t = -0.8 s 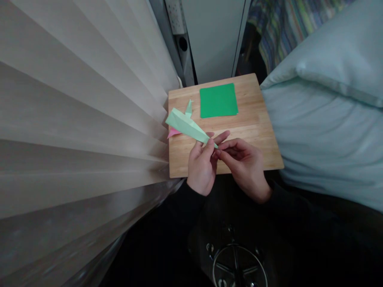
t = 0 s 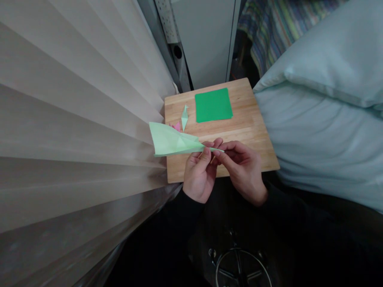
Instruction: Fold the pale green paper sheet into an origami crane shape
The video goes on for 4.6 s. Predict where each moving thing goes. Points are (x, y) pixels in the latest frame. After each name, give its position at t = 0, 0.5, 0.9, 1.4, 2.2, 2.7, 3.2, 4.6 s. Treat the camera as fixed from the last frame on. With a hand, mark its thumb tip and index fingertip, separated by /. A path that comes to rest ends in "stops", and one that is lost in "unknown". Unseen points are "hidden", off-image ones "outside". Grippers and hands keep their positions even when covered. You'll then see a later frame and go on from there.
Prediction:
pale green folded paper sheet: (178, 142) (177, 142) (175, 141) (176, 141) (173, 139) (174, 139) (174, 137) (208, 133)
left hand: (211, 143)/(211, 146) (210, 144)/(210, 147) (208, 144)/(208, 146) (209, 145)/(208, 145) (213, 147)/(207, 147) (214, 147)/(207, 144) (212, 147)/(211, 146) (223, 153)/(222, 164)
right hand: (213, 152)/(217, 153) (212, 154)/(215, 155) (210, 154)/(213, 157) (211, 153)/(214, 156) (210, 157)/(214, 158) (211, 155)/(214, 159) (212, 156)/(213, 160) (208, 156)/(211, 162)

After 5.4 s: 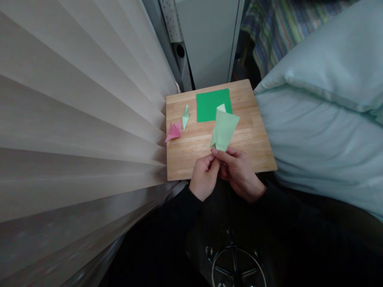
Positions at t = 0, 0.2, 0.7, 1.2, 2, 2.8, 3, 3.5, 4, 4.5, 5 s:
pale green folded paper sheet: (223, 132) (227, 131) (229, 130) (228, 129) (206, 133) (208, 137) (209, 137) (206, 136) stops
left hand: (227, 153)/(227, 169) (227, 153)/(230, 169) (226, 157)/(228, 170) (223, 157)/(226, 169) (216, 150)/(210, 152) (213, 150)/(206, 156) (211, 149)/(205, 156) (213, 149)/(209, 153) (209, 147)/(208, 151) (212, 150)/(209, 155) (209, 148)/(201, 155)
right hand: (212, 147)/(221, 161) (212, 147)/(223, 161) (216, 144)/(220, 153) (215, 147)/(223, 157) (213, 147)/(215, 161) (214, 150)/(212, 160) (211, 150)/(211, 160) (211, 150)/(210, 158) (206, 153)/(211, 160) (207, 154)/(211, 161) (206, 157)/(210, 161)

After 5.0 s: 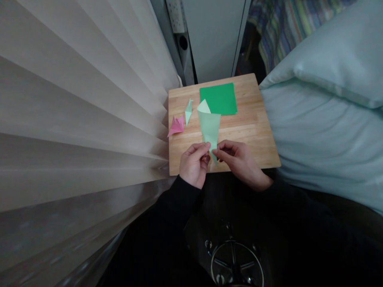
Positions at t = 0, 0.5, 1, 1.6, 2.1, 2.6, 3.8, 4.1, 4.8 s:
pale green folded paper sheet: (210, 130) (210, 131) (191, 130) (223, 166) (222, 166) (224, 172) (226, 166) (225, 162) (223, 160)
left hand: (213, 143)/(205, 150) (213, 142)/(208, 151) (194, 135)/(192, 144) (211, 142)/(210, 146) (218, 143)/(215, 147) (214, 142)/(210, 143) (223, 150)/(216, 153) (220, 149)/(214, 152) (223, 150)/(217, 144)
right hand: (210, 151)/(214, 156) (209, 153)/(214, 157) (210, 157)/(212, 162) (218, 146)/(220, 151) (217, 147)/(219, 152) (217, 154)/(217, 158) (221, 148)/(221, 153) (223, 143)/(222, 149) (220, 149)/(221, 148)

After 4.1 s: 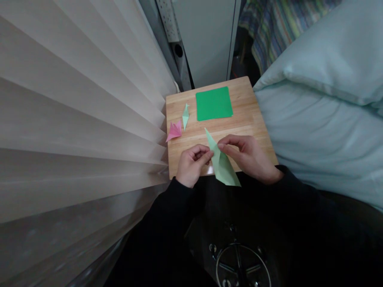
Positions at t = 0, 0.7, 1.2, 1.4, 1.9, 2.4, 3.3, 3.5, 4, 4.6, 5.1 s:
pale green folded paper sheet: (222, 164) (220, 162) (218, 173) (218, 163) (220, 163) (231, 166) (231, 168) (232, 167) (227, 163) (227, 165) (230, 183)
left hand: (217, 152)/(211, 155) (219, 153)/(213, 147) (228, 160)/(213, 154) (219, 153)/(210, 151) (215, 153)/(209, 146) (220, 165)/(228, 150) (228, 157)/(223, 162) (227, 159)/(222, 163) (222, 152)/(221, 157) (224, 154)/(220, 158) (221, 151)/(219, 154)
right hand: (218, 147)/(218, 152) (217, 152)/(217, 151) (217, 156)/(214, 156) (216, 155)/(213, 152) (226, 141)/(229, 145) (232, 136)/(228, 128) (223, 139)/(225, 142) (224, 136)/(226, 141) (220, 149)/(223, 142) (219, 147)/(223, 144) (220, 147)/(228, 157)

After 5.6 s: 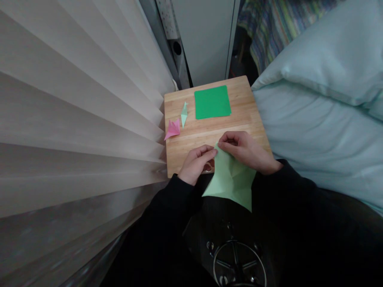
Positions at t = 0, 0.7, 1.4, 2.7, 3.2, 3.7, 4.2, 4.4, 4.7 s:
pale green folded paper sheet: (231, 179) (214, 145) (219, 152) (225, 149) (222, 149) (221, 151) (224, 162) stops
left hand: (221, 151)/(218, 155) (209, 140)/(203, 145) (211, 146)/(209, 148) (213, 151)/(211, 149) (214, 151)/(208, 150) (216, 150)/(206, 149) (209, 144)/(204, 144) stops
right hand: (218, 145)/(221, 150) (216, 147)/(213, 144) (217, 147)/(216, 152) (217, 151)/(219, 155) (219, 151)/(223, 154) (219, 151)/(225, 155) (209, 149)/(212, 151) (209, 151)/(212, 154) (208, 149)/(211, 154)

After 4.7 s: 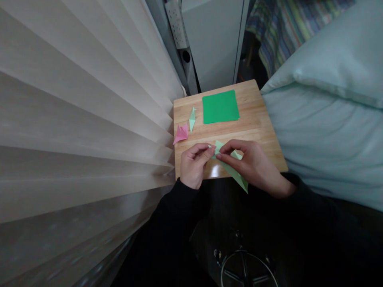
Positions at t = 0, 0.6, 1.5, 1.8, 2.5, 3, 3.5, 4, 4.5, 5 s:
pale green folded paper sheet: (233, 169) (232, 170) (233, 172) (232, 172) (230, 171) (229, 173) (228, 174) (231, 173) (232, 175) (233, 178)
left hand: (217, 149)/(212, 148) (217, 148)/(214, 148) (216, 148)/(213, 147) (216, 147)/(212, 147) (214, 147)/(211, 147) (216, 149)/(210, 150) (207, 143)/(205, 149) (218, 150)/(214, 152) (218, 149)/(215, 153) (213, 148)/(210, 157)

